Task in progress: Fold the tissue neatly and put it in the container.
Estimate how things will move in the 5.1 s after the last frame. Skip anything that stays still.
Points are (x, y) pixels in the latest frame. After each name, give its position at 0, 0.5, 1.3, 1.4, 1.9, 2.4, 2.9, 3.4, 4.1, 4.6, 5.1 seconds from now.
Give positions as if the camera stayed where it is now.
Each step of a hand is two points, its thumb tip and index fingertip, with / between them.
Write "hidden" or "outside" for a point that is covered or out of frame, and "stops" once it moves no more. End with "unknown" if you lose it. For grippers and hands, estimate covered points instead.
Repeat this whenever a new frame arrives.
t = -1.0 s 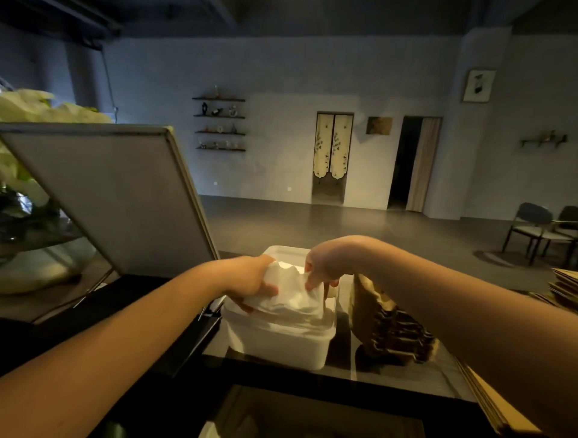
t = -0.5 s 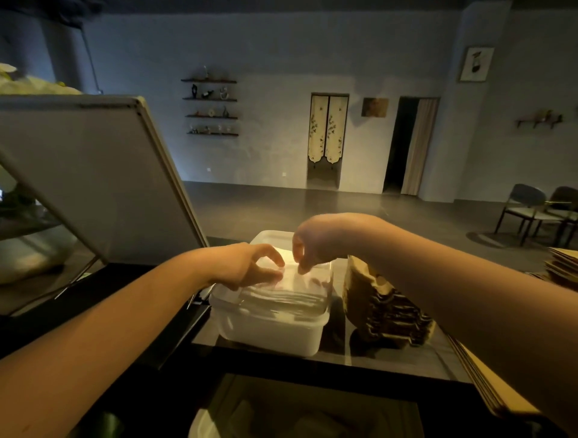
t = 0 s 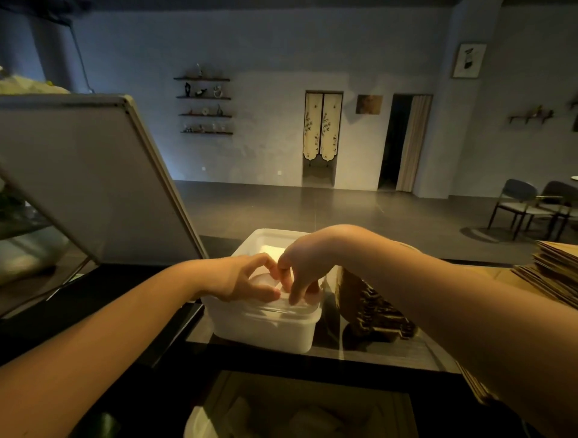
white folded tissue stack: hidden hidden outside outside outside outside outside outside (308, 217) (293, 243) (301, 259)
left hand: (281, 289)/(281, 269) (296, 254)/(290, 239) outside outside outside outside outside outside (290, 199)/(290, 187) (278, 232)/(278, 226) (298, 247)/(298, 253)
right hand: (281, 297)/(276, 278) (306, 243)/(304, 239) outside outside outside outside outside outside (328, 203)/(327, 201) (302, 228)/(310, 229) (303, 248)/(306, 248)

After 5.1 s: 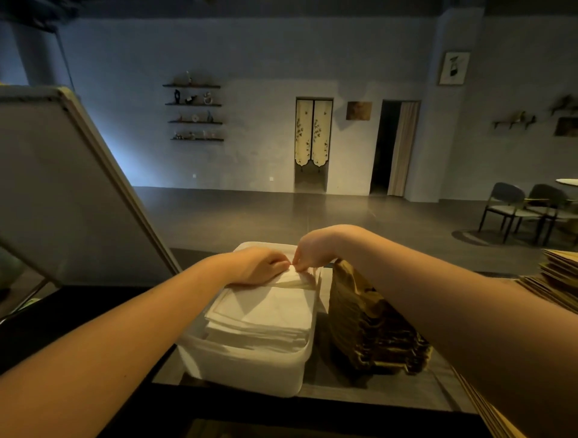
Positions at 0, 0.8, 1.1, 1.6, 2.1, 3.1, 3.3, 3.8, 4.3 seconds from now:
white folded tissue stack: (291, 276) (291, 278) (279, 275) (285, 277) (283, 281) stops
stack of pulp cup carriers: (377, 323) (377, 323) (377, 323) (385, 314) (377, 304) stops
thin stack of brown paper bags: (483, 406) (483, 406) (483, 406) (483, 406) (483, 406) (510, 355) (506, 354) (557, 367) (557, 367)
thick stack of brown paper bags: (555, 278) (555, 278) (555, 278) (555, 278) (555, 278) (555, 278) (555, 278) (572, 308) (550, 303)
left hand: (287, 262)/(288, 268) (284, 265)/(286, 269) (283, 241)/(288, 249) (261, 264)/(272, 269) (278, 241)/(284, 238) outside/(540, 348) outside/(527, 345) outside outside
right hand: (293, 264)/(296, 263) (292, 258)/(296, 258) (318, 237)/(321, 235) (383, 277)/(375, 257) (426, 245)/(410, 253) (519, 335)/(502, 324) (506, 337)/(497, 327) outside outside

